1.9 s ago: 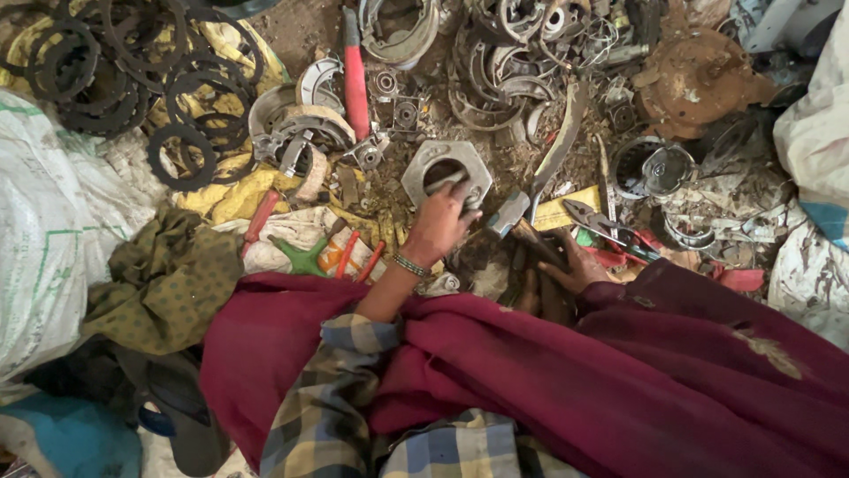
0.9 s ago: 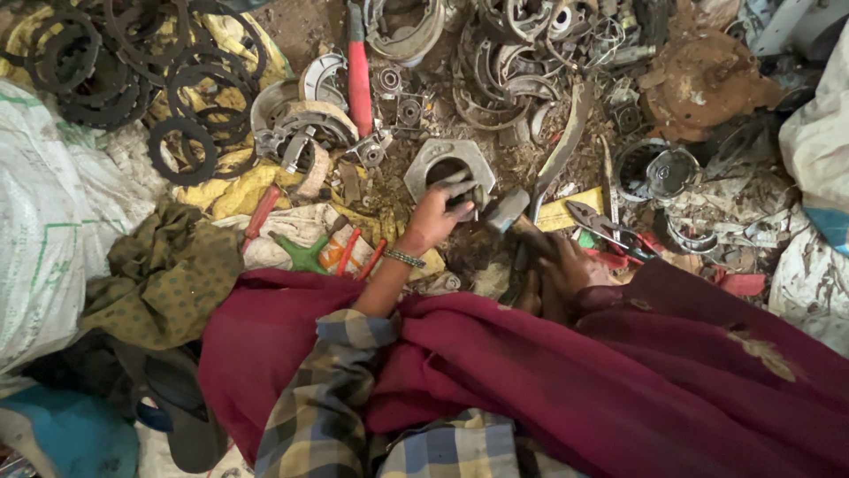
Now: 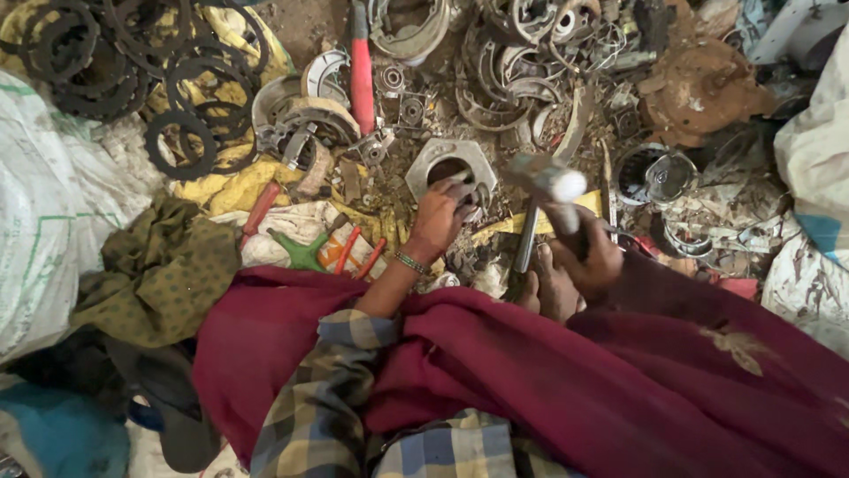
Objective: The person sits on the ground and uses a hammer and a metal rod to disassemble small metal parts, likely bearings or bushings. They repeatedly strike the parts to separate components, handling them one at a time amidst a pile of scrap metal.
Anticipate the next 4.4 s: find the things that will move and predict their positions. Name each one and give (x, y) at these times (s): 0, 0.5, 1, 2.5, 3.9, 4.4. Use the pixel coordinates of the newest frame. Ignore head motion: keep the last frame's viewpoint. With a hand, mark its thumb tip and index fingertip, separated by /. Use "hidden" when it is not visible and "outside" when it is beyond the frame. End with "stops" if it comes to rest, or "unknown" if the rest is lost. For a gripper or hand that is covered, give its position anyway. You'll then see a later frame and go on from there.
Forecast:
wooden-handled hammer: (557, 202) (574, 200) (543, 237) (552, 232) (541, 239) (545, 227)
small round metal housing: (471, 197) (468, 196) (470, 199) (469, 194) (459, 179) (459, 179)
left hand: (471, 209)/(470, 189) (471, 207)/(468, 185) (463, 204)/(465, 186) (467, 208)/(456, 172) (425, 168)/(439, 143) (435, 166)/(440, 150)
right hand: (556, 248)/(577, 216) (566, 241)/(585, 215) (545, 271)/(564, 239) (549, 259)/(562, 237) (552, 272)/(557, 262) (561, 256)/(568, 246)

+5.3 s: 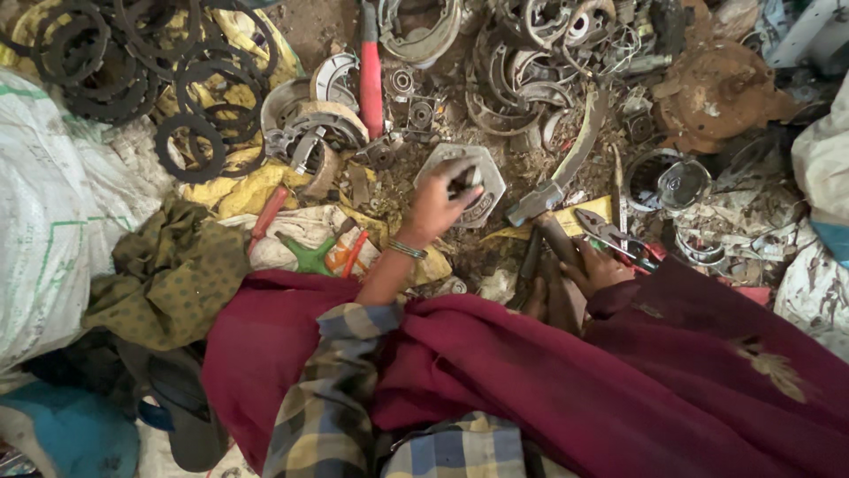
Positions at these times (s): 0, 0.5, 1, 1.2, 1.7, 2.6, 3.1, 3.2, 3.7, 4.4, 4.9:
small round metal housing: (467, 179) (481, 180) (484, 183) (472, 183) (474, 188) (467, 183) (474, 172) (475, 173) (472, 184) stops
left hand: (478, 191)/(477, 159) (473, 188)/(482, 161) (480, 197)/(482, 165) (479, 194)/(482, 169) (469, 197)/(484, 166) (466, 189)/(478, 163) (490, 195)/(478, 146) (491, 197)/(480, 147) (495, 201)/(472, 154) (483, 202)/(473, 164) (478, 205)/(474, 168)

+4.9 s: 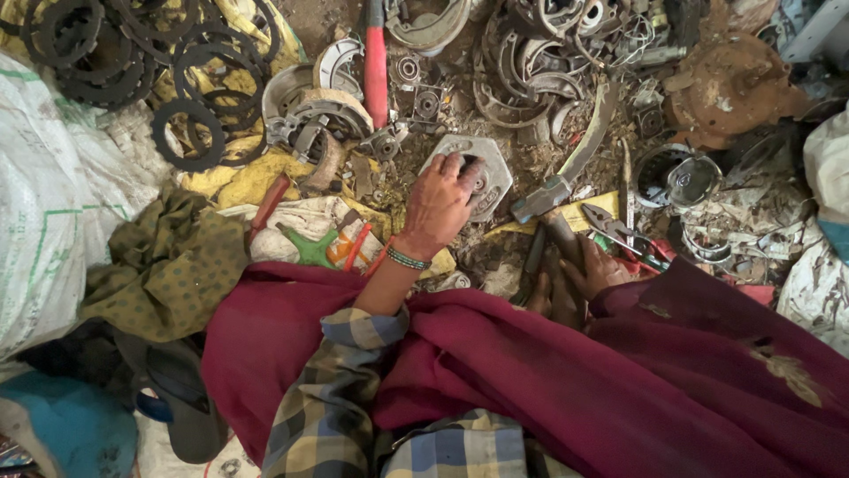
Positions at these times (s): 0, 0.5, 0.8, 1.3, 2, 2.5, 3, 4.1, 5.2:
wooden-handled hammer: (557, 226) (558, 227) (558, 225) (558, 225) (558, 224) (557, 219) (568, 197) (735, 95) (536, 165)
small round metal housing: (472, 175) (468, 169) (475, 179) (472, 187) (460, 163) (453, 164) (440, 164) stops
left hand: (482, 197)/(478, 159) (474, 185)/(469, 145) (481, 198)/(473, 163) (475, 191)/(479, 175) (444, 169)/(446, 161) (436, 176)/(431, 175) (400, 149)/(385, 144) (359, 129)/(347, 126) (360, 124)/(342, 126)
right hand: (565, 263)/(583, 235) (565, 264)/(583, 234) (565, 263)/(583, 234) (565, 261)/(584, 232) (563, 261)/(582, 234) (565, 257)/(571, 245) (570, 248)/(581, 220) (628, 129)/(657, 94) (531, 216)/(550, 176)

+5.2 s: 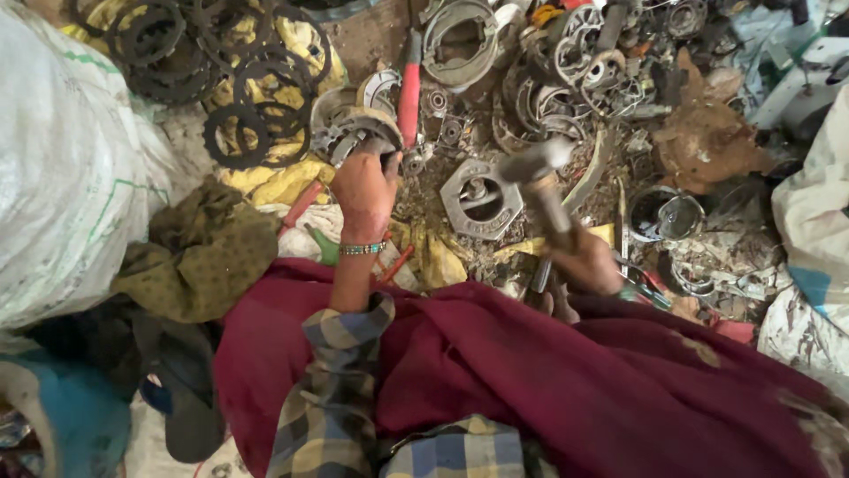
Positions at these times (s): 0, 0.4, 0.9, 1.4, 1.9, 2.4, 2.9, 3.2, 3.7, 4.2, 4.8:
wooden-handled hammer: (549, 202) (732, 180) (556, 242) (569, 262) (568, 261) (577, 263) (635, 253) stops
small round metal housing: (474, 190) (474, 190) (474, 190) (476, 198) (484, 183) (507, 195) (580, 256) (580, 260) (577, 254) (584, 254) (571, 250)
left hand: (400, 153)/(384, 154) (402, 154)/(389, 153) (454, 186)/(447, 180) (466, 203)/(469, 191) (465, 181)/(467, 175) (491, 205)/(493, 180) (559, 276)/(570, 251) (567, 269)/(558, 243) (554, 260)/(548, 233) (549, 252)/(563, 240) (556, 274)/(559, 239)
right hand: (542, 248)/(559, 214) (549, 237)/(568, 206) (564, 287)/(572, 271) (564, 306)/(575, 294) (562, 305)/(574, 286) (580, 302)/(591, 283) (569, 275)/(567, 236) (564, 285)/(573, 241) (567, 288)/(587, 245) (570, 285)/(588, 244) (567, 281)/(579, 243)

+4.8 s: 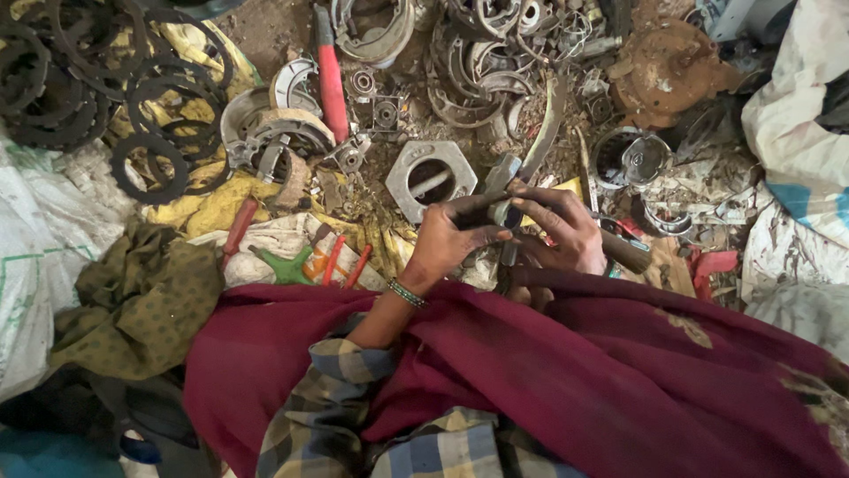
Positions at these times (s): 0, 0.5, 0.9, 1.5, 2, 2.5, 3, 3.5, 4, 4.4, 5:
small round metal housing: (504, 212) (501, 209) (496, 208) (478, 194) (492, 209) (498, 215) (503, 216) (489, 205) (471, 195) (453, 180) (388, 158)
left hand: (506, 236)/(504, 198) (508, 233)/(506, 196) (507, 226)/(495, 198) (464, 194)/(472, 180) (498, 226)/(494, 200) (506, 229)/(499, 204) (511, 234)/(505, 209) (487, 213)/(486, 192) (463, 208)/(464, 180) (444, 188)/(445, 170) (386, 155)/(382, 141)
right hand: (517, 241)/(517, 200) (515, 234)/(520, 204) (524, 224)/(536, 206) (551, 202)/(546, 196) (510, 230)/(514, 206) (514, 234)/(513, 210) (518, 230)/(522, 210) (550, 203)/(556, 196) (512, 234)/(508, 203) (518, 234)/(513, 217) (564, 126)/(563, 108)

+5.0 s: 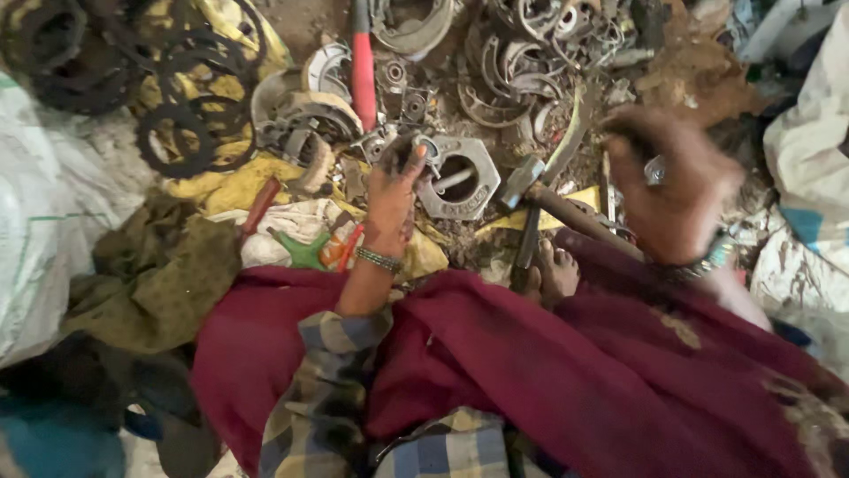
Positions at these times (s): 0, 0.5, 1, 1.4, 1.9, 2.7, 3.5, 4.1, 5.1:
small round metal housing: (423, 154) (448, 166) (440, 172) (283, 112) (218, 110) (281, 140) (363, 140) (414, 124) (485, 125)
left hand: (422, 151)/(418, 136) (454, 170)/(445, 150) (441, 173)/(433, 157) (274, 124)/(257, 100) (213, 137)/(183, 105) (276, 149)/(267, 132) (356, 154)/(356, 140) (409, 128)/(409, 113) (475, 154)/(472, 103)
right hand: (617, 138)/(619, 120) (572, 281)/(567, 240) (551, 314)/(552, 295) (508, 315)/(497, 300) (453, 298)/(433, 284) (491, 264)/(474, 254) (724, 177)/(721, 161) (719, 189)/(730, 174) (684, 257)/(689, 189)

